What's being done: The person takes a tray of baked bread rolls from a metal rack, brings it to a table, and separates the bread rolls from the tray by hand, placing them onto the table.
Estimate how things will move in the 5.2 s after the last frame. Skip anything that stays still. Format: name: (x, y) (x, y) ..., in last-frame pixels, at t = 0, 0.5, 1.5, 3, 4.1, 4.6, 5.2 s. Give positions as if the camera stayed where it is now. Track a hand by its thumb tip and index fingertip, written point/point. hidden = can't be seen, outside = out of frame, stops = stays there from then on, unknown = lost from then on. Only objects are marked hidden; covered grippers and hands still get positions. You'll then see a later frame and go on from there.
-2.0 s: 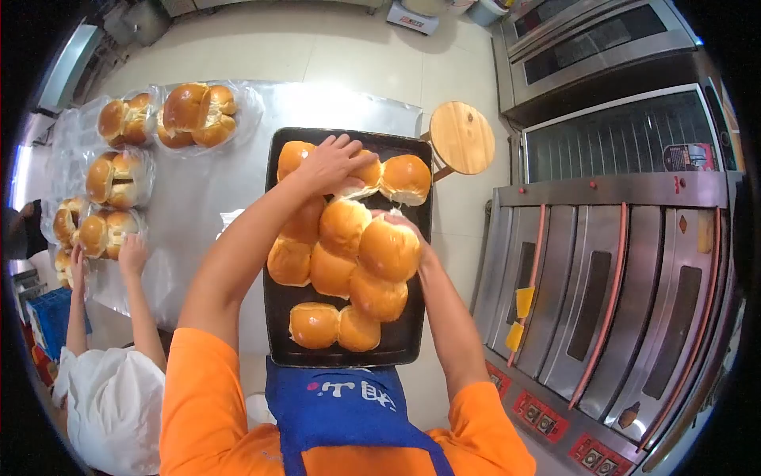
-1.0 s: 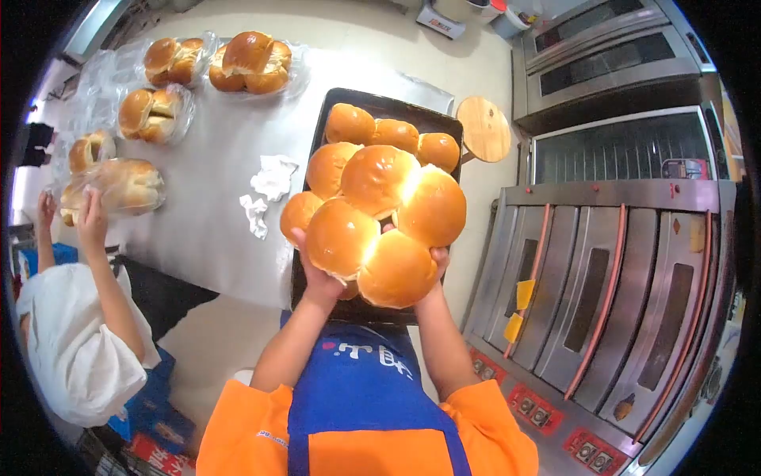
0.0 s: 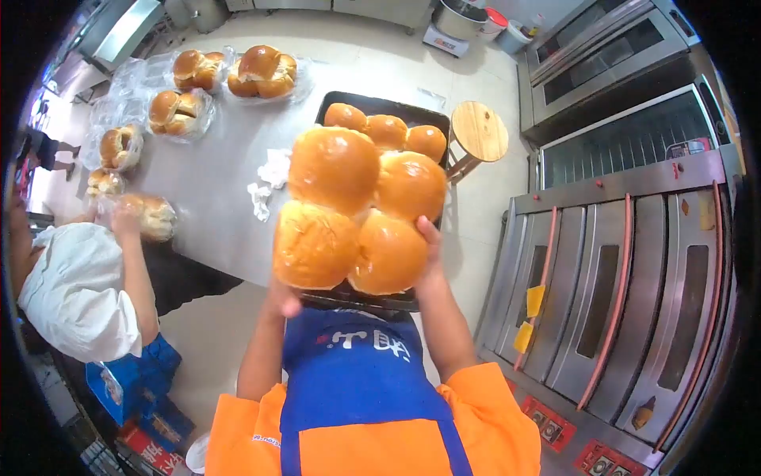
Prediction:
cluster of four bread rolls: (354, 214) (314, 236) (310, 240) (290, 249) (394, 220) (354, 378) outside
pair of joined bread rolls: (446, 225) (463, 203) stops
left hand: (290, 300)/(298, 222) (300, 241)/(331, 234) (307, 253)/(338, 252) (286, 270)/(315, 257) (386, 268)/(332, 241) (353, 419)/(324, 380) outside
right hand: (427, 224)/(392, 204) (382, 246)/(393, 245) (426, 226)/(424, 218) (386, 197)/(386, 192) (408, 263)/(408, 226) (385, 399)/(346, 392) outside/(194, 469)

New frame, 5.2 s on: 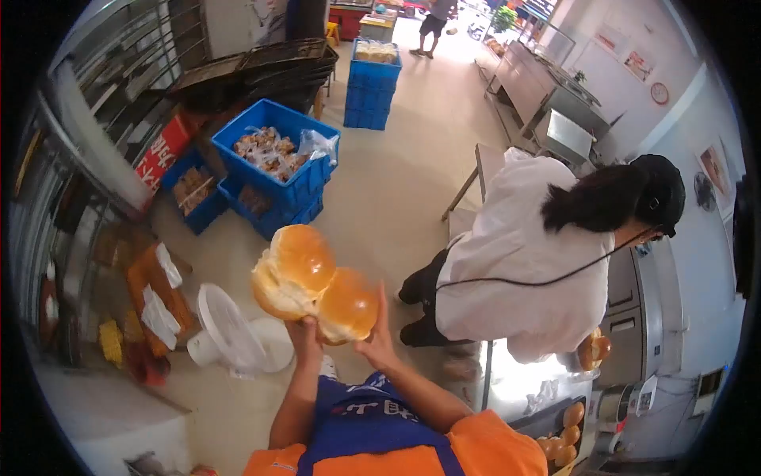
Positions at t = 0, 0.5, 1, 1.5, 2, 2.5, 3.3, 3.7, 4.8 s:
cluster of four bread rolls: (315, 288) (375, 155) (471, 158) (523, 168) (514, 171) stops
pair of joined bread rolls: (551, 447) (551, 447) (551, 447) (551, 447) (551, 447) (551, 447) (551, 447) (551, 447) (547, 465)
pair of joined bread rolls: outside outside outside outside outside outside outside outside (557, 445)
left hand: (306, 319)/(293, 297) (358, 151)/(339, 132) (465, 135)/(462, 138) (523, 156)/(519, 161) (499, 170)/(500, 172) (412, 244)/(410, 251) (398, 459)/(402, 458) outside (586, 419)/(576, 435)
right hand: (358, 343)/(380, 284) (415, 148)/(393, 142) (489, 174)/(486, 178) (536, 173)/(532, 186) (485, 181)/(485, 186) (399, 287)/(394, 295) outside outside (554, 455)/(564, 474)

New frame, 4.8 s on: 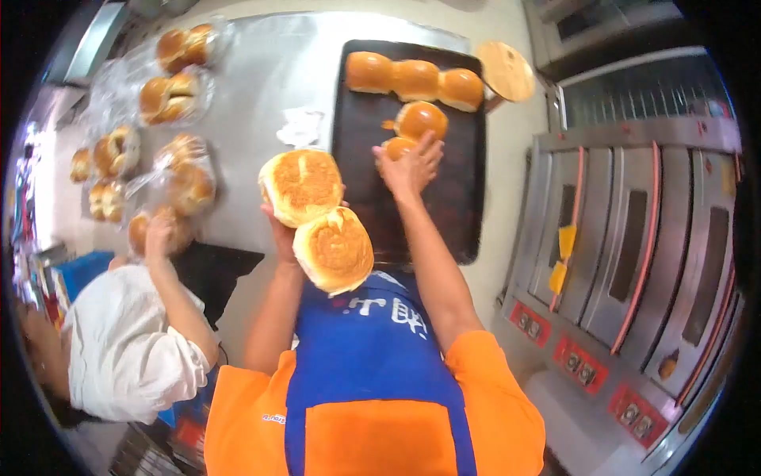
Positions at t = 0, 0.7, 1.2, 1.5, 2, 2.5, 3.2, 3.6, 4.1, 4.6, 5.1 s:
pair of joined bread rolls: (414, 133) (431, 202) (401, 203) (286, 231) (301, 228) (292, 305) (198, 442) (166, 432) (98, 370) (69, 283) (54, 192)
pair of joined bread rolls: (317, 219) (301, 231) (299, 229) (261, 246) (255, 257) (311, 328) (218, 442) (176, 428) (107, 371) (76, 297) (57, 212)
left hand: (257, 207)/(316, 172) (239, 224)/(284, 186) (238, 223)/(282, 183) (229, 226)/(268, 184) (244, 241)/(246, 205) (307, 358)/(246, 318) (229, 465)/(223, 457) (183, 444)/(199, 445) (113, 390)/(116, 387) (78, 300)/(76, 291) (50, 211)/(53, 196)
right hand: (382, 150)/(436, 133) (470, 217)/(426, 196) (451, 228)/(418, 197) (295, 314)/(292, 227) (290, 307)/(350, 277) (348, 323)/(304, 252) (195, 430)/(173, 424) (152, 421)/(154, 428) (95, 361)/(88, 354) (69, 299)/(69, 267) (57, 209)/(66, 180)

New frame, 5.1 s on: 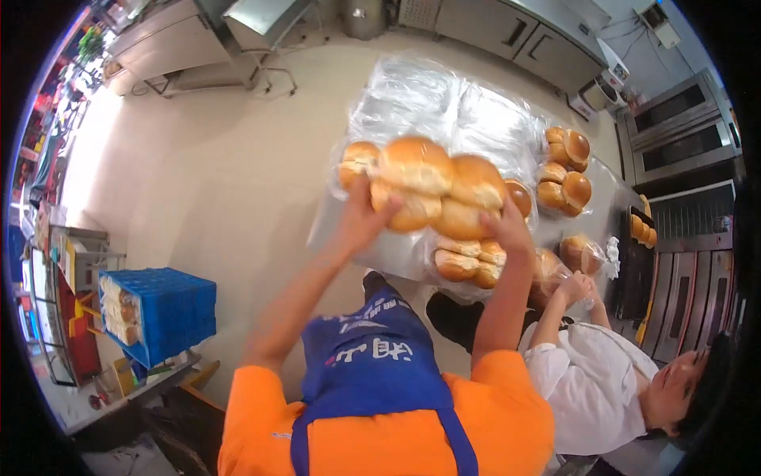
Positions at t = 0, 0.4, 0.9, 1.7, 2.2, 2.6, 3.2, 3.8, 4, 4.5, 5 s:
pair of joined bread rolls: (445, 173) (397, 91) (404, 108) (407, 108) (407, 108) (407, 108) hidden hidden hidden hidden hidden
pair of joined bread rolls: (435, 214) (392, 113) (396, 132) (399, 132) (399, 132) (399, 132) hidden hidden hidden hidden hidden
left hand: (398, 198)/(372, 165) (374, 85)/(359, 92) (381, 112)/(365, 108) (376, 93)/(364, 93) (399, 308)/(384, 320) (399, 384)/(392, 375) (493, 457)/(495, 452) (592, 403)/(594, 395) (617, 378)/(617, 374) (633, 331)/(630, 330) (640, 305)/(638, 303)
right hand: (476, 215)/(487, 177) (426, 99)/(414, 106) (424, 119)/(442, 113) (442, 106)/(450, 111) (419, 307)/(410, 318) (421, 428)/(407, 422) (490, 459)/(483, 457) (575, 416)/(572, 415) (601, 391)/(597, 392) (653, 310)/(653, 307) (646, 245)/(648, 226)

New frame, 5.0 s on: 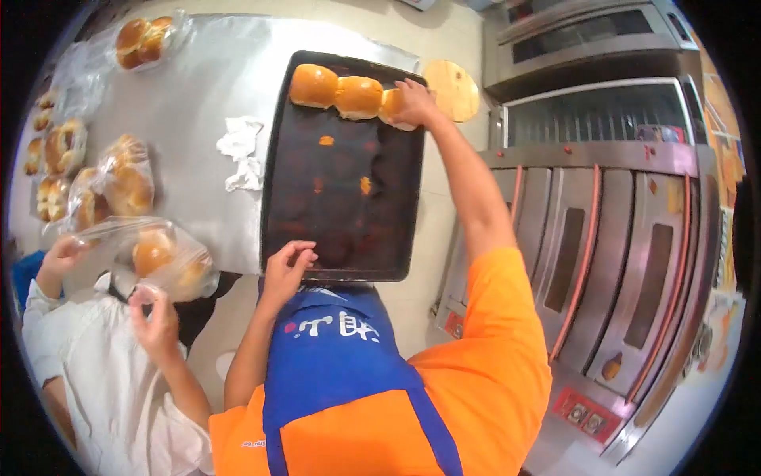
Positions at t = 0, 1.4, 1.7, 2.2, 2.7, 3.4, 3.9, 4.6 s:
golden bread roll: (314, 86) (314, 136) (304, 126) (336, 164) (318, 191) (296, 430) outside (130, 455)
golden bread roll: (359, 98) (340, 175) (339, 182) (354, 202) (376, 220) (305, 399) (250, 473) (118, 429)
golden bread roll: (400, 108) (353, 233) (354, 243) (362, 228) (411, 246) (310, 363) (219, 447) (108, 399)
left hand: (309, 252)/(313, 246) (317, 173)/(342, 167) (315, 190)/(333, 174) (367, 242)/(352, 192) (397, 285)/(361, 213) (323, 438)/(292, 425) outside (131, 445)/(126, 433)
right hand: (394, 119)/(397, 82) (366, 263)/(375, 252) (378, 254)/(395, 232) (369, 256)/(400, 206) (395, 270)/(430, 237) (299, 366)/(284, 354) (197, 455)/(197, 448) (109, 408)/(88, 403)

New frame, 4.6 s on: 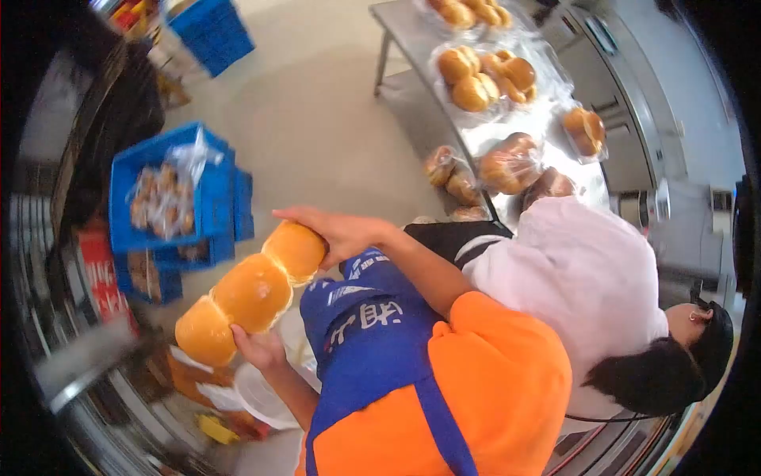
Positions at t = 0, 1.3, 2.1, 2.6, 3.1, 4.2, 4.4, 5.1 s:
golden bread roll: (207, 331) outside outside outside outside hidden hidden hidden
golden bread roll: (253, 293) outside outside outside outside hidden hidden hidden
golden bread roll: (295, 251) (487, 70) (487, 70) (487, 70) (487, 70) hidden hidden hidden
left hand: (230, 323)/(230, 298) outside outside outside outside (389, 350)/(384, 347) (422, 408)/(419, 406) (417, 440)/(417, 435)
right hand: (322, 273)/(279, 218) (456, 4)/outside outside outside (492, 3)/(515, 7) (345, 291)/(348, 300) (359, 348)/(361, 350) (376, 455)/(374, 460)

